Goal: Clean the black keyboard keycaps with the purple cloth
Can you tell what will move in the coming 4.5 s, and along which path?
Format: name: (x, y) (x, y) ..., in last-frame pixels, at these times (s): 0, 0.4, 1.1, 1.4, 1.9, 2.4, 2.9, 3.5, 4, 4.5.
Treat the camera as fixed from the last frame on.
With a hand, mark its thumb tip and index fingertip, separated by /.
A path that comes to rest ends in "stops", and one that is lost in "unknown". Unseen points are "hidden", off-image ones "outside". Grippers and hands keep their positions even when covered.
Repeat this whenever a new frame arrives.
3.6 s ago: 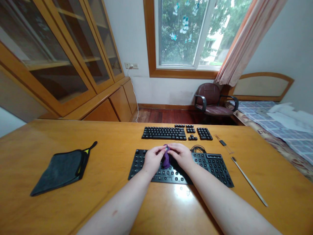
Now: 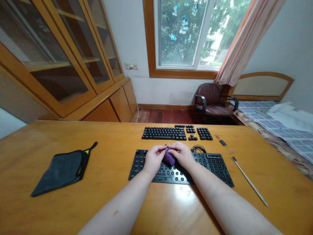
black keycap: (167, 148) (167, 148) (165, 151) (165, 152) (166, 151) (164, 149) (174, 145) (174, 152) stops
left hand: (165, 151)/(166, 148) (166, 151)/(166, 146) (165, 154)/(165, 150) (166, 155)/(165, 154) (166, 155)/(165, 153) (165, 151)/(161, 146) (169, 155)/(168, 147) (169, 157)/(170, 152) stops

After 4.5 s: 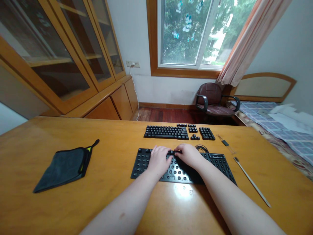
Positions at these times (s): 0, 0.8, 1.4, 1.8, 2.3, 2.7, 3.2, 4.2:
purple cloth: hidden hidden (182, 161) (196, 141) hidden hidden hidden (176, 155)
black keycap: (178, 125) (178, 125) (178, 125) (178, 125) (178, 125) (178, 125) (170, 124) (169, 149)
left hand: (172, 156)/(172, 151) (171, 156)/(172, 151) (176, 159)/(176, 149) (176, 159)/(178, 153) (176, 158)/(179, 154) (176, 158)/(179, 154) (173, 156)/(175, 148) (170, 152)/(170, 146)
right hand: (176, 153)/(174, 151) (176, 154)/(174, 152) (176, 141)/(176, 145) (179, 126)/(182, 126) (180, 125)/(179, 123) (180, 127)/(178, 125) (171, 127)/(171, 125) (178, 147)/(172, 141)

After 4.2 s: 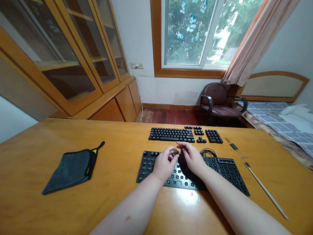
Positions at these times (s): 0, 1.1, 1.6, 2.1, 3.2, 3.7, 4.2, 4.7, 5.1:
right hand: (184, 150)/(178, 145) (179, 152)/(177, 149) (178, 156)/(178, 152) (178, 156)/(178, 152) (179, 152)/(179, 150) (179, 151)/(179, 150) (178, 153)/(178, 151) stops

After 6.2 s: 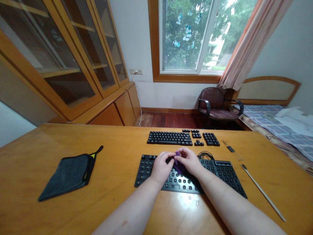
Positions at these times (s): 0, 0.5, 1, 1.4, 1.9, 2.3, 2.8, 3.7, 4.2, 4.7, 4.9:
purple cloth: (179, 165) (179, 165) (179, 165) (178, 164) (178, 166) (178, 164) (182, 164) (197, 170) (206, 173) (206, 173) hidden
black keycap: hidden hidden (173, 156) hidden hidden hidden (172, 153) (188, 145) (185, 159) stops
left hand: (173, 159)/(176, 156) (172, 160)/(176, 157) (171, 159)/(173, 153) (173, 161)/(175, 155) (172, 161)/(174, 149) (172, 158)/(172, 153) (172, 156)/(172, 148) (175, 159)/(178, 154) (178, 162)/(182, 159) stops
right hand: (175, 157)/(177, 154) (174, 160)/(177, 152) (175, 158)/(178, 155) (175, 159)/(176, 158) (175, 157)/(177, 156) (177, 155)/(179, 153) (180, 158)/(178, 154) (190, 148)/(188, 145) (187, 160)/(186, 160) stops

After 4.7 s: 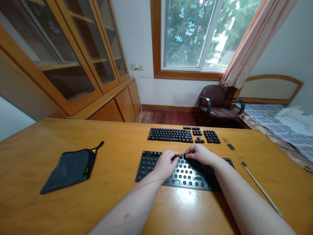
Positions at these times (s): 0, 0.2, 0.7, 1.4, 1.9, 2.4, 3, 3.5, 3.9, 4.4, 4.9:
purple cloth: (206, 169) hidden hidden hidden hidden hidden hidden hidden hidden (186, 168) (207, 137)
black keyboard base: (189, 171) (189, 171) (189, 171) (189, 171) (189, 171) (189, 171) (189, 171) (184, 171) (178, 170) stops
left hand: (178, 158)/(182, 156) (178, 158)/(182, 156) (178, 158)/(182, 156) (178, 158)/(182, 157) (178, 158)/(182, 157) (178, 158)/(182, 157) (178, 158)/(182, 157) (179, 163)/(179, 154) (172, 157)/(174, 154) (182, 164)/(182, 148) (181, 160)/(185, 157)
right hand: (187, 156)/(185, 156) (187, 156)/(185, 156) (188, 157)/(186, 156) (190, 156)/(186, 154) (190, 157)/(186, 155) (189, 157)/(185, 156) (186, 156)/(185, 156) (183, 157)/(182, 156) (176, 155)/(177, 155) (184, 141)/(182, 144) (188, 124)/(190, 125)

